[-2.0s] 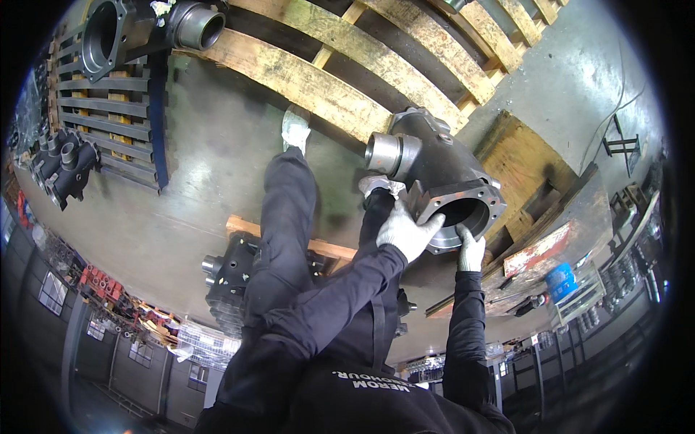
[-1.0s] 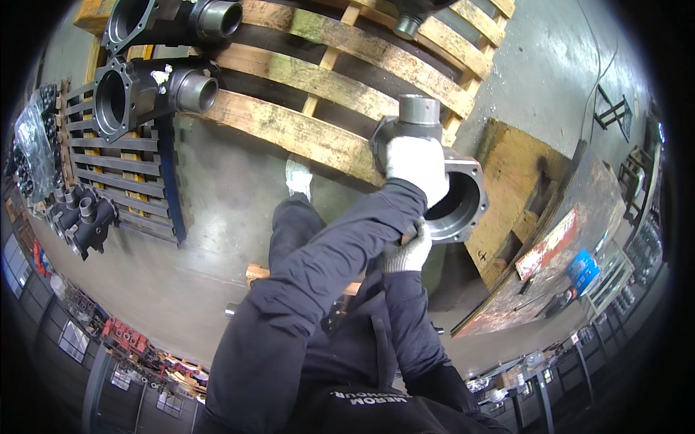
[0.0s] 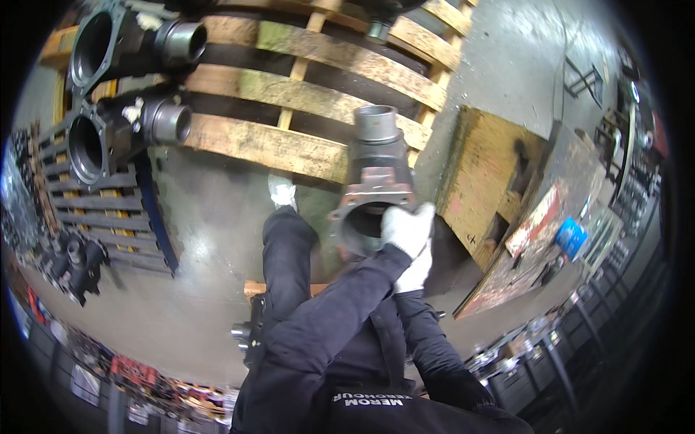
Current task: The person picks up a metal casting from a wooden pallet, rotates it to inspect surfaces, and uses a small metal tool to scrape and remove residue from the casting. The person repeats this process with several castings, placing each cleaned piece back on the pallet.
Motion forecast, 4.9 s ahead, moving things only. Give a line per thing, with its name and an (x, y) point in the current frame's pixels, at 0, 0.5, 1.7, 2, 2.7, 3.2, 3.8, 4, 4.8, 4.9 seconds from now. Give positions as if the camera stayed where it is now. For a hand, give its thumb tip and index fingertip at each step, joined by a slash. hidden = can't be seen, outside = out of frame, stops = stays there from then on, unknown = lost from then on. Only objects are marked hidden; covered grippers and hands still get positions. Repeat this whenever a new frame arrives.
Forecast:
dark metal casting with flange: (377, 182) (366, 185) (380, 186) (368, 184) (395, 193) (390, 192) stops
small metal putty knife: (517, 261) (517, 261) (505, 256) (500, 256) (468, 245) (397, 195) (390, 198) (396, 192) (386, 197) (385, 199)
left hand: (432, 207)/(417, 218) (358, 224)/(348, 217) (349, 185)/(345, 191) (333, 189)/(329, 190) (378, 193)/(374, 194) (369, 208)/(362, 209) (362, 213)/(348, 211) (365, 213)/(352, 211) (365, 216)/(358, 216) (366, 215)/(357, 214)
right hand: (408, 237)/(421, 226) (478, 253)/(496, 244) (502, 258)/(505, 254) (497, 258)/(500, 254) (466, 255)/(457, 244) (393, 202)/(387, 195) (382, 208)/(385, 199) (388, 201)/(389, 193) (378, 207)/(380, 198) (377, 209)/(379, 200)

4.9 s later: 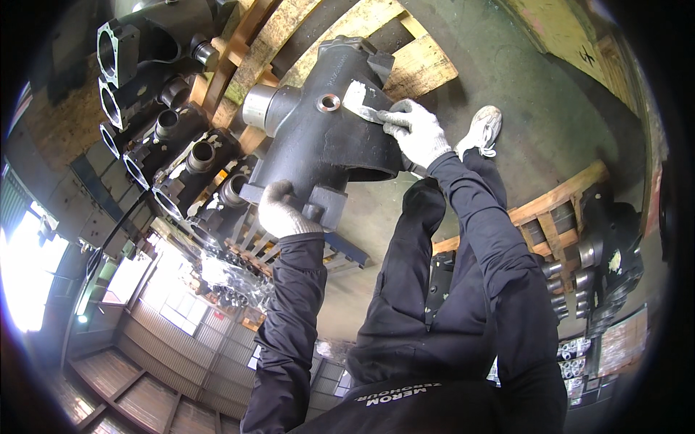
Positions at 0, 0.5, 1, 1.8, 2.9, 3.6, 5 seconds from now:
small metal putty knife: (372, 115) (439, 104) hidden hidden (372, 117) (362, 123) (361, 135)
left hand: (280, 181)/(282, 184) (278, 177)/(282, 180) (277, 165)/(281, 167) (277, 158)/(280, 163) (282, 154)/(287, 158) (285, 160)/(290, 165) (282, 155)/(288, 159)
right hand: (387, 128)/(382, 117) (453, 131)/(451, 113) unknown

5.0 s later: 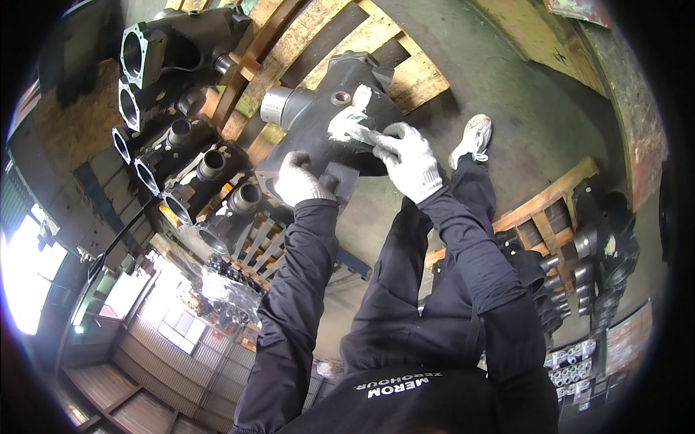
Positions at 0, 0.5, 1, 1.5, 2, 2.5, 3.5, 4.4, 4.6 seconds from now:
small metal putty knife: (367, 137) (375, 122) (379, 123) (374, 125) (373, 132) (371, 131) (384, 112) (422, 99) (554, 75)
right hand: (377, 154)/(373, 140) (385, 135)/(380, 124) (393, 137)/(391, 126) (384, 140)/(381, 130) (383, 145)/(378, 132) (379, 144)/(375, 131) (393, 128)/(390, 115) (435, 119)/(432, 103) (554, 108)/(561, 88)

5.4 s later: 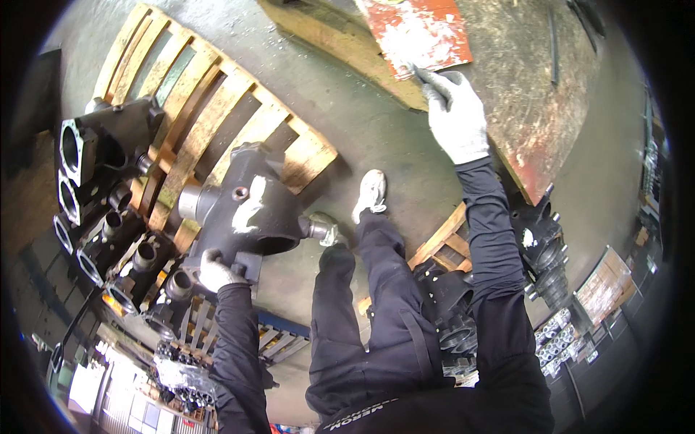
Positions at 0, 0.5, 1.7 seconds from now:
small metal putty knife: (424, 77) (300, 176) (277, 199)
right hand: (432, 89)/(422, 72) (315, 182)/(306, 177) (287, 207)/(280, 199)

